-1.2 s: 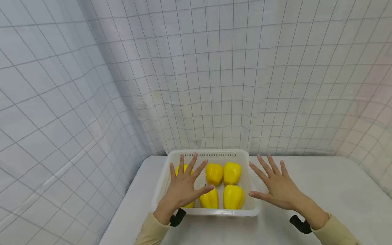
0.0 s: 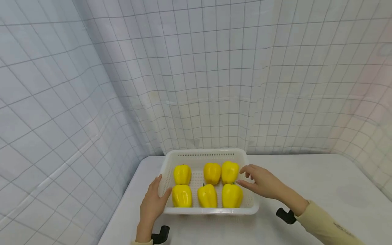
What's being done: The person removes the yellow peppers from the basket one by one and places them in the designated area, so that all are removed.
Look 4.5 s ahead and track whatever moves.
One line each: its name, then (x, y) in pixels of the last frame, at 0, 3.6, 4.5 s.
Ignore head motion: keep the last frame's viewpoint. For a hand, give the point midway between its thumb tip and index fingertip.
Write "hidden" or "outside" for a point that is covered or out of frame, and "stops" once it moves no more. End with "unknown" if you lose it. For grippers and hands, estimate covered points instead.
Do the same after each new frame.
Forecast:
right hand: (229, 179) (211, 192) (211, 190)

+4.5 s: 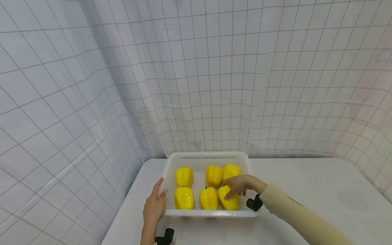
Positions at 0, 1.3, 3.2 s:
yellow bell pepper: (229, 198) (228, 190) (262, 161)
right hand: (214, 192) (216, 182) (256, 155)

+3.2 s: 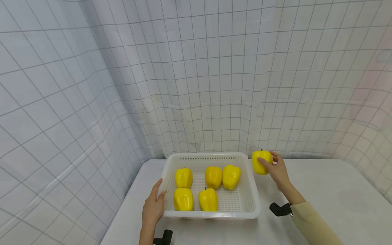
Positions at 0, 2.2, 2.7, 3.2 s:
yellow bell pepper: (262, 162) hidden hidden (266, 174)

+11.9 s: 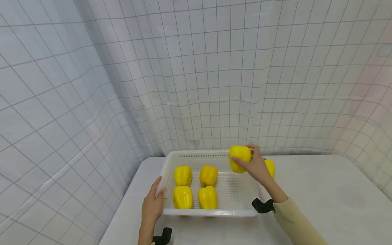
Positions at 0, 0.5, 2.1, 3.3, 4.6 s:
yellow bell pepper: (239, 159) (251, 158) (288, 164) hidden (287, 169)
right hand: (232, 152) (243, 150) (280, 157) unknown

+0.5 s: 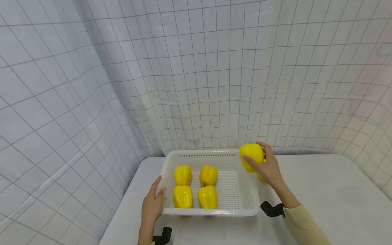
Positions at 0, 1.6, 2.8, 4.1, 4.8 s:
yellow bell pepper: (251, 157) (288, 164) hidden (287, 168) (287, 168)
right hand: (242, 150) (280, 157) unknown

